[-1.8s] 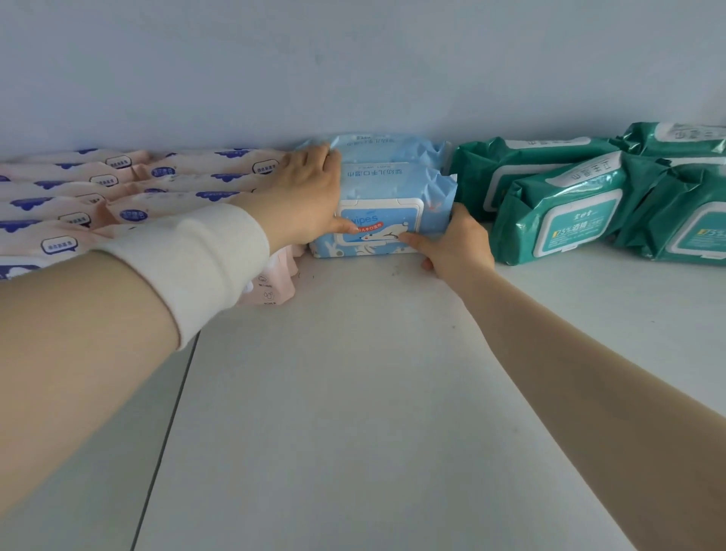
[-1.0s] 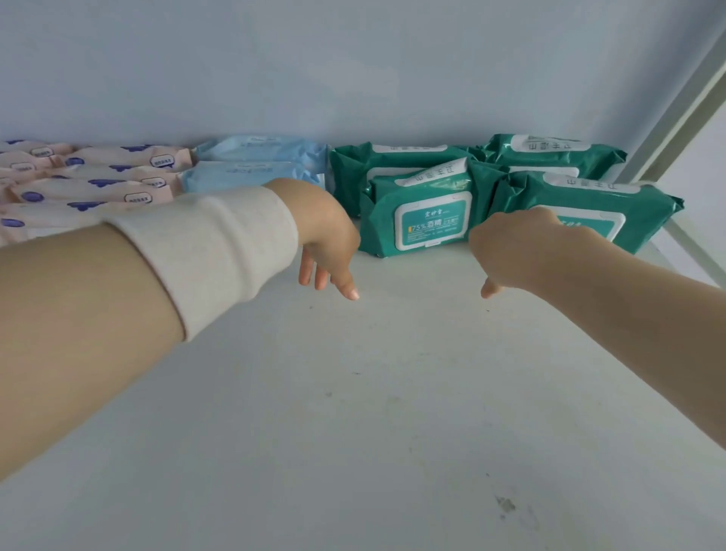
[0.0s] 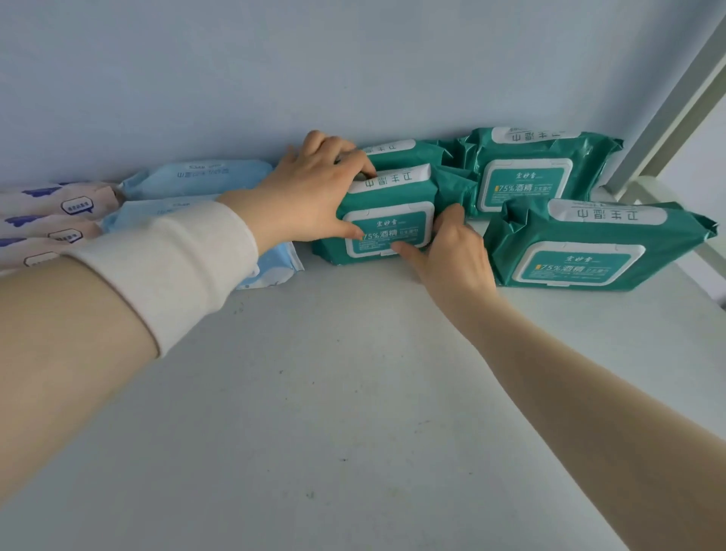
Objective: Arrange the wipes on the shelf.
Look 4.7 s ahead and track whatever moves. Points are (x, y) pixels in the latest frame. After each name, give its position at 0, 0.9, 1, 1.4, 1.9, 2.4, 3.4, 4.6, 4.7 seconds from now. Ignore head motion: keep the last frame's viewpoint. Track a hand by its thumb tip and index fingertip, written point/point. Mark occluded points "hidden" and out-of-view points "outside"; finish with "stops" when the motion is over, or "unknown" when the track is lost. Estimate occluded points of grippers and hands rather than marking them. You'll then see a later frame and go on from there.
green wipes pack: (386, 216) (359, 217) stops
green wipes pack: (590, 247) (590, 247) (590, 247) (590, 247) (590, 247) (571, 245) (518, 196) (577, 295) (577, 295)
left hand: (360, 237)/(366, 171) (337, 225)/(349, 156) (336, 226)/(347, 157) (370, 218)/(356, 144) (560, 177)/(537, 130) (541, 172)/(537, 118) (498, 212)/(505, 133) (523, 532)/(489, 412) outside/(526, 501)
right hand: (398, 238)/(439, 219) (374, 229)/(430, 196) (374, 229)/(427, 199) (386, 264)/(422, 234) (622, 334)/(665, 314) (585, 264)/(649, 222) (519, 219)/(546, 179) outside/(644, 471) outside

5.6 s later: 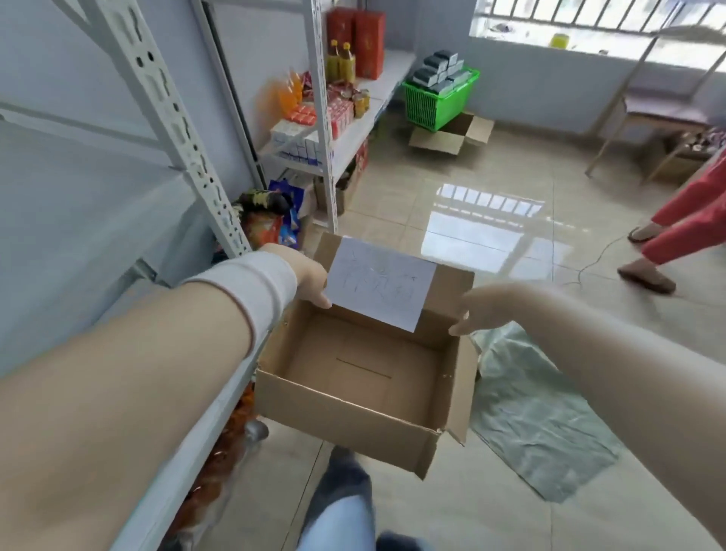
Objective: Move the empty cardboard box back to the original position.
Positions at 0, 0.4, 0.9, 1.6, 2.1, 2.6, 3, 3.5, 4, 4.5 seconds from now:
open cardboard box with paper label: (365, 358) (365, 358) (365, 355) (375, 350) (391, 364) outside outside outside outside outside
left hand: (330, 303)/(317, 283) (318, 338)/(314, 316) (292, 321)/(278, 310) (264, 305)/(257, 320) (245, 427)/(252, 452) outside unknown
right hand: (445, 329)/(464, 317) (412, 388)/(431, 380) (444, 365)/(459, 374) (494, 343)/(503, 354) (523, 290)/(528, 302) (388, 445)/(408, 454) outside unknown

